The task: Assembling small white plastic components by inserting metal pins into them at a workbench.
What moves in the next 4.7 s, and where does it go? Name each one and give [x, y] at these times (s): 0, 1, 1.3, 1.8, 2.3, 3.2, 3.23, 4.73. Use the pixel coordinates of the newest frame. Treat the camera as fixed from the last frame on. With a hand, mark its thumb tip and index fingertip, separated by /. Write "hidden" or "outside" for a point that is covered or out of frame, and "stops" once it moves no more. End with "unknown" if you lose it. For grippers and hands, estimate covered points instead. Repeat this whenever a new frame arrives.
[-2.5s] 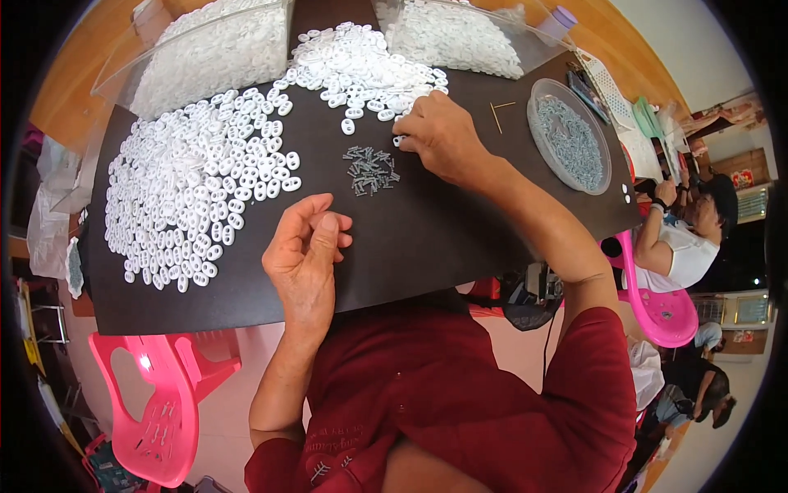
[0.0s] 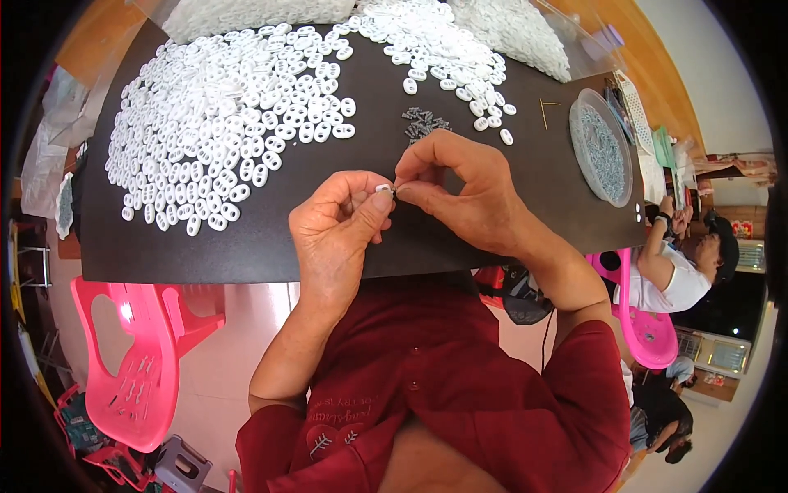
white plastic inner slider: [383, 189] [382, 193] [374, 186] [376, 184] [373, 183] [366, 180] [367, 179] hidden
small metal spring pin: [394, 189] [393, 194] [384, 187] [383, 185] [381, 184] [379, 178] [379, 177] [360, 176]
white oval two-hole shell: [506, 137] [506, 137] [506, 137] [506, 137] [506, 137] [504, 138] [504, 137] [366, 164]
left hand: [387, 193]/[386, 186] [387, 198]/[385, 192] [377, 190]/[379, 185] [377, 188]/[379, 181] [374, 184]/[377, 179] [364, 180]/[365, 174] [364, 179]/[365, 173] [344, 174]/[346, 176]
right hand: [406, 189]/[407, 172] [402, 197]/[404, 180] [393, 185]/[393, 172] [392, 182]/[393, 177] [392, 182]/[392, 179] [507, 141]/[512, 135] [506, 140]/[511, 134] [379, 163]/[370, 155]

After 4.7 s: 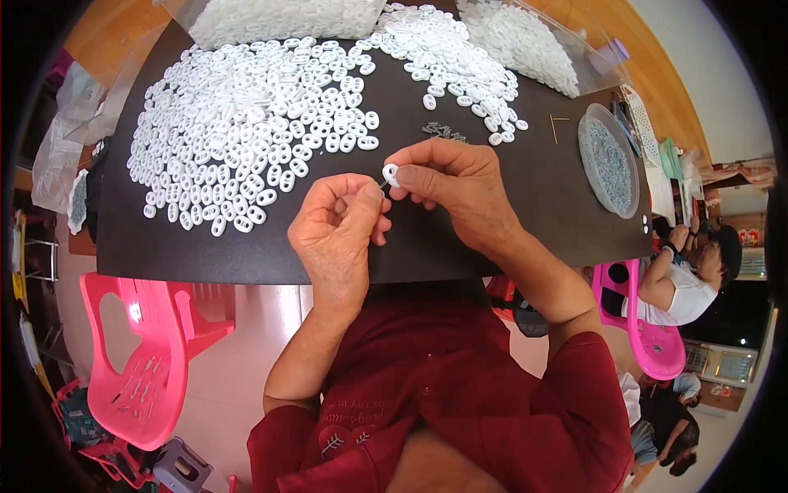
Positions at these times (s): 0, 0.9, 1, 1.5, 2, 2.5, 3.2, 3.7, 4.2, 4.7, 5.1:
white oval two-hole shell: [392, 174] [391, 173] [391, 174] [390, 175] [389, 174] [386, 179] [383, 183] [381, 185] [385, 184] [383, 183] [385, 189]
left hand: [369, 183]/[370, 185] [373, 184]/[371, 186] [372, 184]/[370, 186] [373, 186]/[374, 180] [379, 194]/[378, 182] [380, 194]/[380, 187] [386, 198]/[379, 178] [385, 199]/[370, 168] [385, 197]/[375, 162] [373, 191]/[372, 158] [375, 195]/[372, 166]
right hand: [402, 173]/[393, 166] [401, 172]/[393, 162] [401, 172]/[392, 162] [399, 174]/[391, 164] [403, 175]/[396, 163] [402, 180]/[394, 167] [401, 184]/[390, 171] [400, 188]/[389, 175] [401, 191]/[393, 172] [393, 202]/[386, 170] [392, 203]/[392, 172]

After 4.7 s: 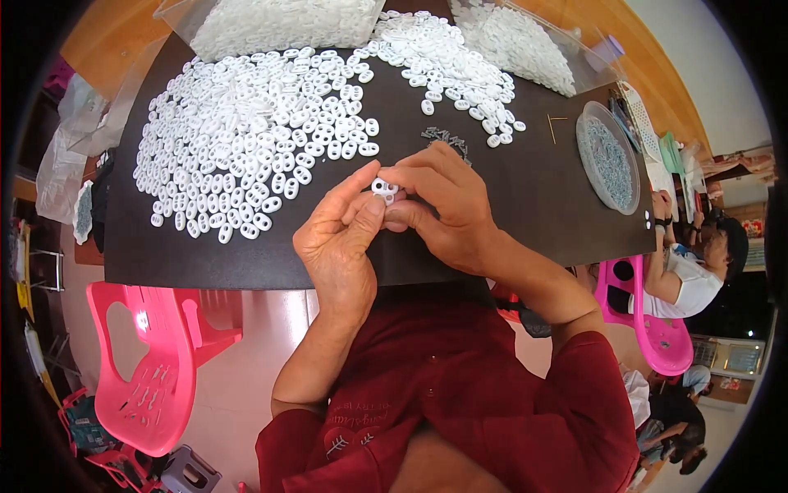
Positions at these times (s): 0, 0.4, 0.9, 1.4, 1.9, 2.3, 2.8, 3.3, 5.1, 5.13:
white plastic inner slider: [384, 197] [386, 202] [383, 206] [380, 211] [378, 215] [379, 217] [382, 219] [382, 221] hidden hidden
white oval two-hole shell: [384, 187] [386, 193] [382, 195] [379, 200] [377, 204] [379, 208] stops
left hand: [375, 195]/[373, 164] [377, 200]/[373, 172] [369, 202]/[367, 177] [360, 210]/[362, 192] [356, 209]/[360, 194] [359, 212]/[363, 196] [362, 211]/[368, 201] [360, 213]/[368, 202] [378, 218]/[373, 194] [377, 218]/[372, 194]
right hand: [395, 206]/[387, 175] [394, 207]/[392, 177] [389, 214]/[389, 179] [383, 216]/[389, 185] [378, 222]/[384, 187] [379, 227]/[388, 191] [383, 225]/[390, 190] [384, 224]/[392, 194] [404, 211]/[394, 192] [403, 211]/[393, 193]

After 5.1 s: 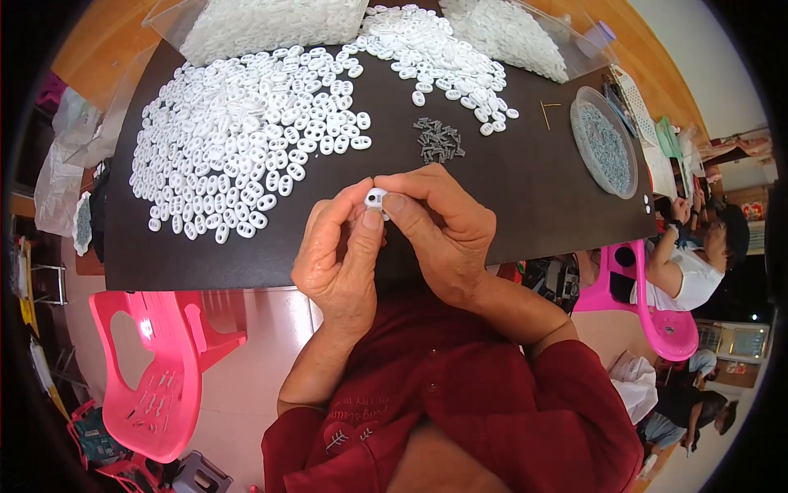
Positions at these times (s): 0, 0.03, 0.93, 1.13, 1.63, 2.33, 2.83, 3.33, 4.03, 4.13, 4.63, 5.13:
white oval two-hole shell: [377, 198] [377, 198] [375, 195] [376, 196] [376, 200] [374, 208] [378, 210] [373, 207] [374, 210] stops
left hand: [372, 210]/[366, 186] [371, 210]/[365, 186] [360, 206]/[360, 181] [359, 209]/[362, 184] [359, 209]/[364, 188] [350, 212]/[362, 196] [352, 211]/[365, 205] [350, 217]/[352, 198] [354, 218]/[358, 198] [352, 219]/[358, 202] [353, 221]/[361, 205] [357, 217]/[366, 207]
right hand: [397, 201]/[387, 182] [397, 201]/[386, 183] [384, 216]/[379, 179] [382, 215]/[381, 181] [380, 219]/[383, 183] [375, 224]/[382, 186] [379, 219]/[387, 193] [379, 224]/[385, 190] [375, 224]/[382, 191] [376, 222]/[384, 192] [375, 224]/[383, 199] [380, 218]/[383, 197]

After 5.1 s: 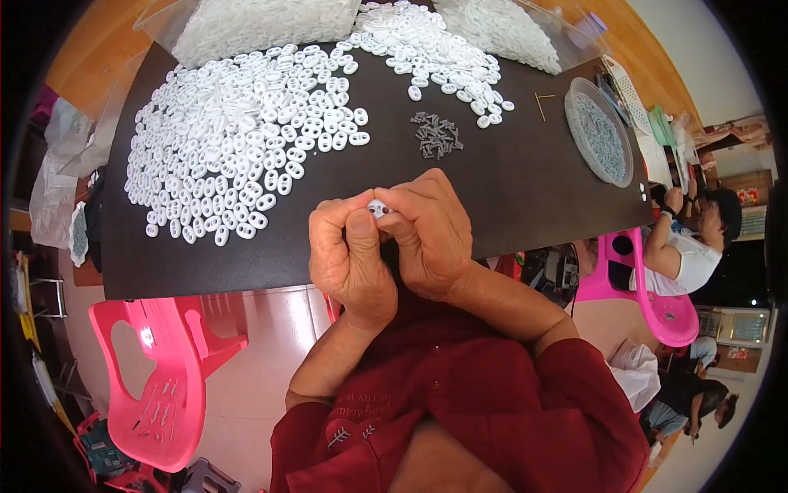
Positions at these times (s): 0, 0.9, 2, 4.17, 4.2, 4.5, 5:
white plastic inner slider: [378, 213] [410, 185] hidden hidden hidden hidden hidden
white oval two-hole shell: [379, 208] [411, 183] hidden hidden hidden hidden hidden
left hand: [358, 213]/[367, 203] [374, 199]/[364, 168] [388, 198]/[381, 182] [392, 203]/[384, 187] stops
right hand: [382, 213]/[384, 192] [425, 184]/[428, 166] [517, 94]/[514, 85] [511, 109]/[492, 96] [510, 108]/[492, 94] [455, 121]/[447, 112] [527, 116]/[521, 105]

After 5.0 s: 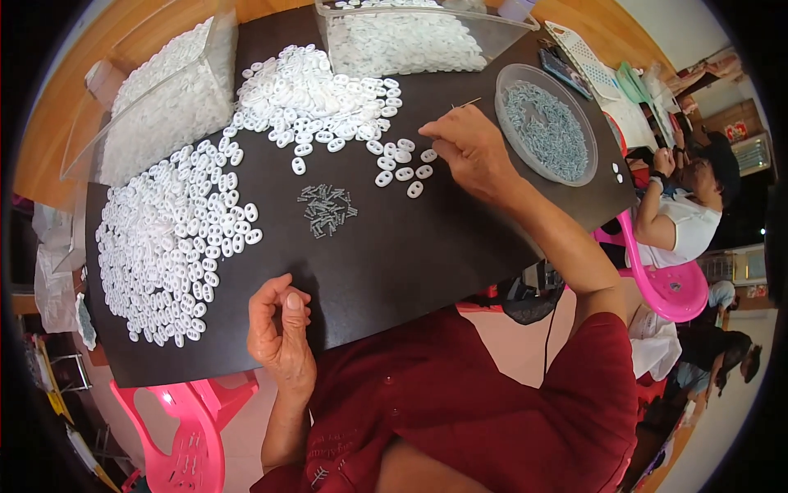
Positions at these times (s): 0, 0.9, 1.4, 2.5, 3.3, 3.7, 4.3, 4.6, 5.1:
white oval two-hole shell: hidden hidden [347, 229] [165, 241] hidden hidden hidden hidden hidden
white plastic inner slider: hidden hidden hidden [343, 218] [322, 282] [303, 279] [302, 270] [304, 264] [309, 269]
small metal spring pin: hidden hidden hidden hidden hidden hidden hidden [334, 232] [319, 264]
left hand: [294, 295]/[287, 278] [297, 297]/[289, 279] [348, 239]/[339, 222] [167, 248]/[158, 235] [316, 286]/[312, 283] [301, 279]/[300, 272] [301, 271]/[301, 260] [304, 267]/[306, 256] [309, 269]/[313, 261]
right hand: [442, 140]/[429, 131] [407, 159]/[409, 156] [356, 225]/[356, 222] [348, 214]/[340, 206] [346, 263]/[341, 259] [368, 184]/[358, 183] [361, 191]/[364, 192] [347, 226]/[347, 218] [326, 262]/[319, 247]

